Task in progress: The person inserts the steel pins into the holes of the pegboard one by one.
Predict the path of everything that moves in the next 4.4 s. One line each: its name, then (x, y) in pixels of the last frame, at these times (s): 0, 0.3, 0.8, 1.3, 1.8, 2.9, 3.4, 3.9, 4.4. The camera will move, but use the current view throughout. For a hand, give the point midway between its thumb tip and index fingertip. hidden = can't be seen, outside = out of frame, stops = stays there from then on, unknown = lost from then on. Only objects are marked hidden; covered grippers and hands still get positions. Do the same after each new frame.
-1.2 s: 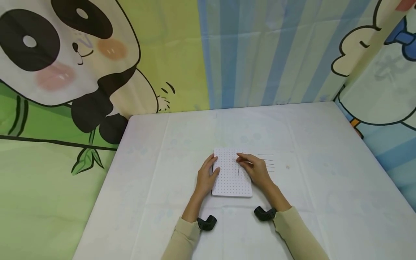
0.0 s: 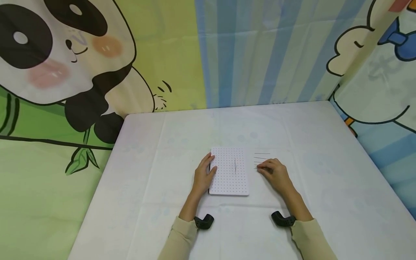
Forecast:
thin steel pin: (261, 169) (261, 169) (261, 169) (260, 170) (259, 167) (236, 159) stops
right hand: (257, 170) (257, 170) (257, 170) (257, 171) (258, 166) (237, 155) (233, 157) stops

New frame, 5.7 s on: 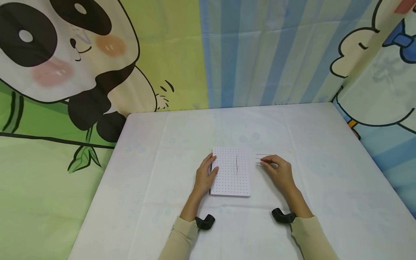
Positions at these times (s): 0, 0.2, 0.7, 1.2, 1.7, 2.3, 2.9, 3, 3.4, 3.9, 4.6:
thin steel pin: (260, 165) (260, 165) (260, 165) (262, 165) (262, 166) (260, 162) (245, 159) (243, 159) (238, 158) stops
right hand: (261, 162) (260, 165) (260, 166) (260, 167) (260, 167) (259, 161) (246, 153) (244, 153) (239, 154) (236, 155) (235, 155)

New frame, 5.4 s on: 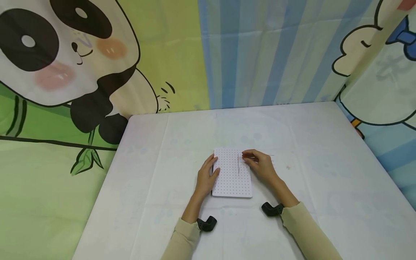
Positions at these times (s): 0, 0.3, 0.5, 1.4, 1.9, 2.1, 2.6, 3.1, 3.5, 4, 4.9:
thin steel pin: (265, 163) (265, 163) (265, 163) (265, 163) (266, 162) (266, 163) (264, 165) (264, 160) (266, 159) (253, 156) (239, 157)
right hand: (243, 157) (258, 157) (261, 159) (262, 164) (262, 164) (262, 165) (262, 165) (263, 160) (264, 157) (253, 152) (238, 153)

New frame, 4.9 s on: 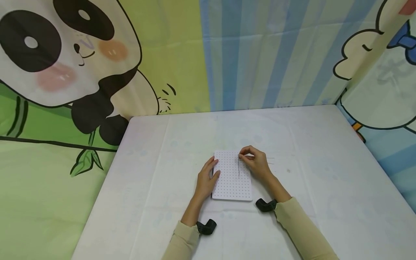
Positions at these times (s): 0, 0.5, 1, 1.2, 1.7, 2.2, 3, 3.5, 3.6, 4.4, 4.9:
thin steel pin: (271, 163) (271, 163) (271, 163) (271, 163) (271, 163) (271, 163) (267, 162) (266, 163) (266, 162) (253, 152) (238, 156)
right hand: (239, 155) (237, 157) (238, 157) (239, 156) (257, 155) (266, 158) (262, 162) (262, 162) (263, 162) (252, 149) (239, 152)

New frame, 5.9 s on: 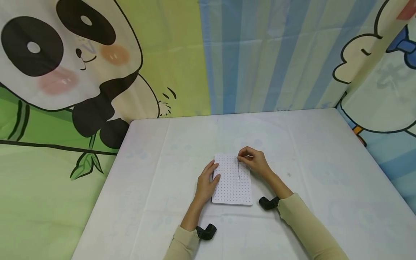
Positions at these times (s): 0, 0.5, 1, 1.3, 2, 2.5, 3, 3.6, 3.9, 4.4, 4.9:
thin steel pin: (270, 162) (270, 162) (270, 162) (270, 162) (270, 162) (266, 159) (266, 151) (246, 154) (243, 154) (240, 155) hidden
right hand: (237, 157) (237, 157) (243, 155) (258, 152) (264, 160) (264, 161) (261, 150) (243, 151) (239, 152) (237, 154) unknown

